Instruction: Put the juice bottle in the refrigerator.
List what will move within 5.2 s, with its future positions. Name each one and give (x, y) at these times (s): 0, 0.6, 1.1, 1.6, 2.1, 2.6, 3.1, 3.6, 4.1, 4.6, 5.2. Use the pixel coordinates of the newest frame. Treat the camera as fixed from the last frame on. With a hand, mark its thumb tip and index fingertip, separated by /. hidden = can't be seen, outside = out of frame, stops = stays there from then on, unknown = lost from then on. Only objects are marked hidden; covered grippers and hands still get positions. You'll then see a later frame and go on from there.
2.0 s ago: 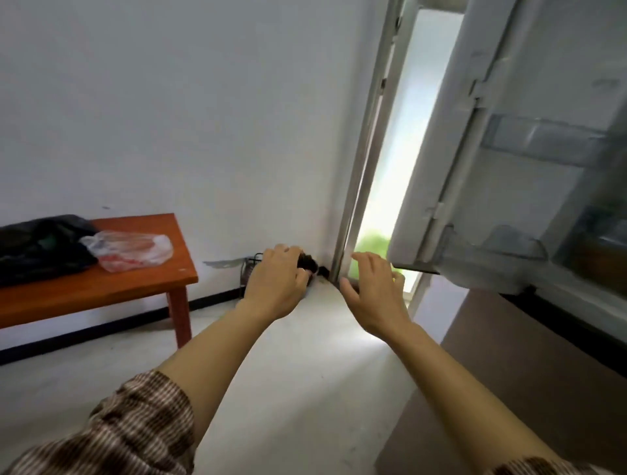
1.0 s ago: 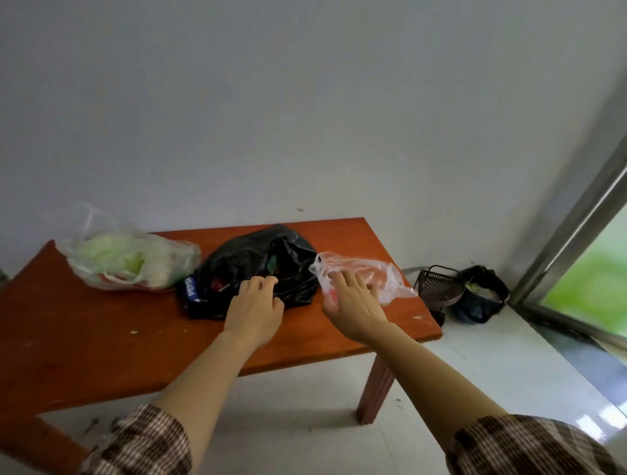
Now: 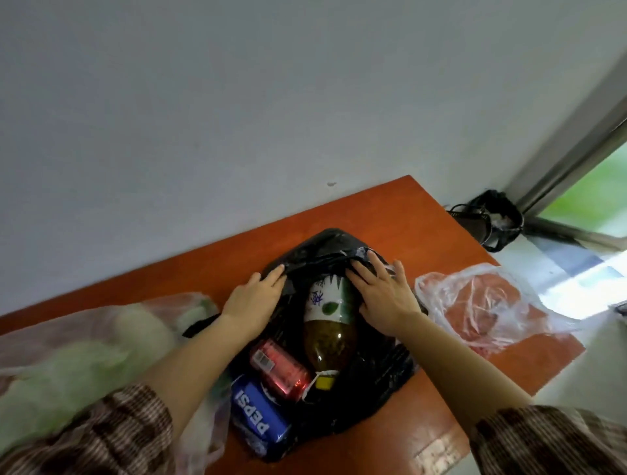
orange juice bottle with yellow cap: (330, 325) (330, 325) (330, 325) (331, 318) (337, 317) (352, 306) (343, 274) (349, 263) (379, 287) hidden hidden
black plastic bag: (328, 343) (332, 329) (335, 328) (327, 349) (327, 349) (327, 349) (327, 349) (327, 349) (327, 349) (327, 349) hidden
left hand: (259, 300)/(285, 266) (300, 258)/(308, 235) (306, 314)/(301, 288) (308, 415)/(296, 420) (309, 381)/(308, 384) (376, 244)/(374, 266) (326, 194)/(343, 189) (369, 301)/(337, 238) (401, 331)/(368, 258) outside unknown
right hand: (358, 298)/(347, 261) (365, 281)/(363, 251) (379, 381)/(374, 331) (324, 386)/(342, 403) (329, 368)/(340, 392) (385, 268)/(385, 288) (350, 239)/(356, 205) (344, 239)/(365, 220) (386, 276)/(417, 253) unknown

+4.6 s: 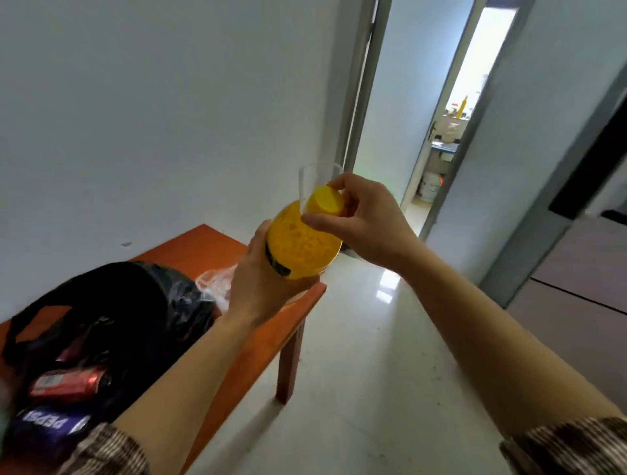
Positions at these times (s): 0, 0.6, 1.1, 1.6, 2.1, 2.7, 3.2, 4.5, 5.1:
orange juice bottle with yellow cap: (304, 238) outside outside outside outside outside outside outside outside
left hand: (323, 272)/(281, 218) outside outside outside outside outside outside outside outside
right hand: (300, 214)/(319, 191) outside outside outside outside outside outside outside outside

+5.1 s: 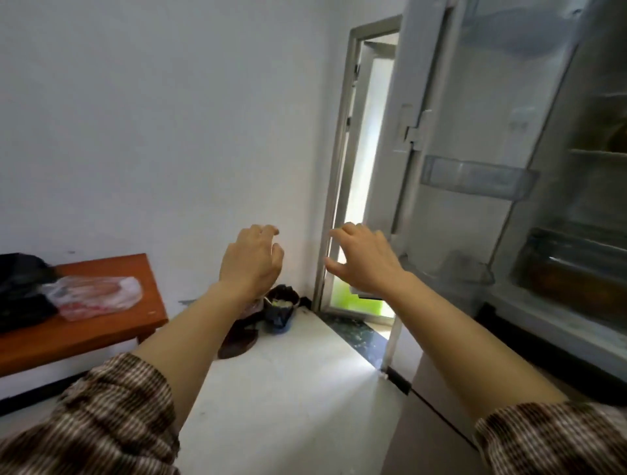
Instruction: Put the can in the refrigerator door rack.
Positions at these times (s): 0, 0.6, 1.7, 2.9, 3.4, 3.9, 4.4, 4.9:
blue Pepsi can: hidden outside outside outside outside (3, 253) (124, 304) (399, 279)
red Coca-Cola can: hidden outside outside outside outside (14, 248) (153, 285) (364, 262)
left hand: (275, 242)/(276, 228) outside outside outside outside (9, 252)/(20, 242) (131, 294)/(165, 274) (362, 272)/(371, 243)
right hand: (323, 254)/(329, 227) (13, 262)/(40, 240) outside outside outside (10, 251)/(51, 233) (135, 284)/(183, 259) (401, 257)/(453, 232)

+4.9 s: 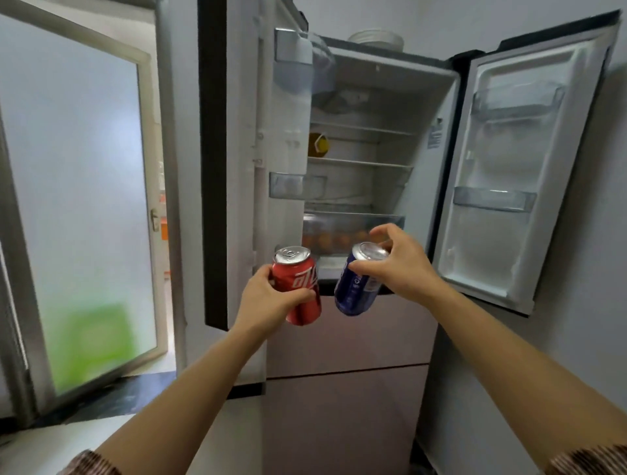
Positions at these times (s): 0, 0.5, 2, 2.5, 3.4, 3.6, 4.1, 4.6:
blue Pepsi can: (361, 279) (328, 228) (312, 262) stops
red Coca-Cola can: (296, 285) (297, 238) (290, 271) stops
left hand: (315, 293)/(292, 265) (318, 250)/(291, 222) (270, 255)/(262, 247) outside unknown
right hand: (349, 263)/(367, 231) (321, 220)/(329, 203) (293, 239)/(287, 229) outside unknown

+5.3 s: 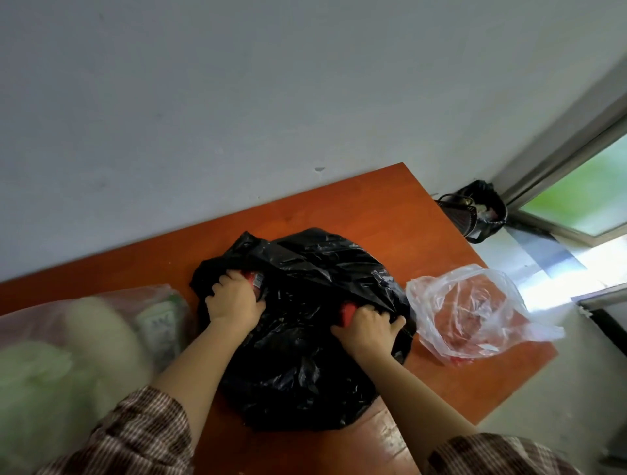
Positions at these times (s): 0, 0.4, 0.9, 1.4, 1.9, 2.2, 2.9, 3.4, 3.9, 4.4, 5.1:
red Coca-Cola can: (250, 284) (266, 308) (364, 296) outside hidden hidden hidden hidden hidden hidden hidden
red Coca-Cola can: (350, 314) (337, 322) (460, 331) outside hidden hidden hidden hidden hidden hidden hidden
left hand: (267, 300)/(226, 270) (282, 323)/(249, 302) (392, 311)/(367, 279) outside unknown
right hand: (332, 323)/(362, 313) (327, 343)/(348, 309) (440, 361)/(479, 308) outside unknown

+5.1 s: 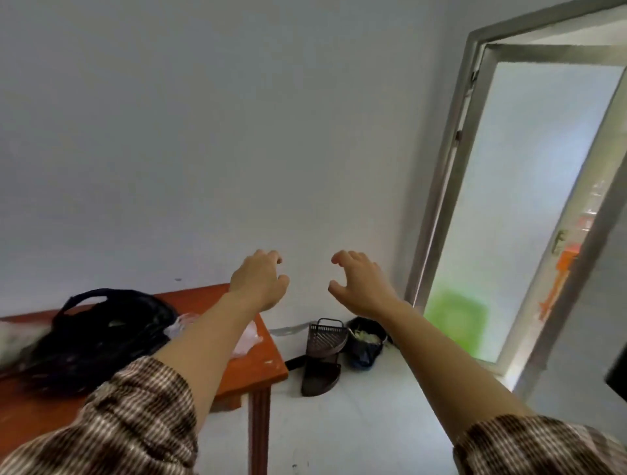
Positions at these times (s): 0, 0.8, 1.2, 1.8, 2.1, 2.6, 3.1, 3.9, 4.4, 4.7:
black plastic bag: (98, 338) (98, 338) (107, 331) (122, 336) (120, 346) (111, 342) (111, 345) (111, 299) hidden hidden
red Coca-Cola can: hidden hidden hidden (160, 308) (160, 308) (151, 307) (156, 316) (186, 271) (298, 349) outside
left hand: (284, 270)/(279, 255) (111, 283)/(110, 277) (114, 309)/(120, 296) (153, 317)/(169, 306) (159, 326)/(170, 318) (154, 330)/(167, 322) (150, 334)/(167, 322) (188, 282)/(196, 275) (311, 340)/(324, 326) outside/(520, 445)
right hand: (330, 277)/(332, 255) (161, 283)/(167, 274) (138, 311)/(141, 305) (165, 320)/(177, 318) (158, 329)/(171, 319) (152, 327)/(161, 333) (148, 331)/(170, 328) (181, 282)/(205, 270) (292, 359)/(335, 344) outside

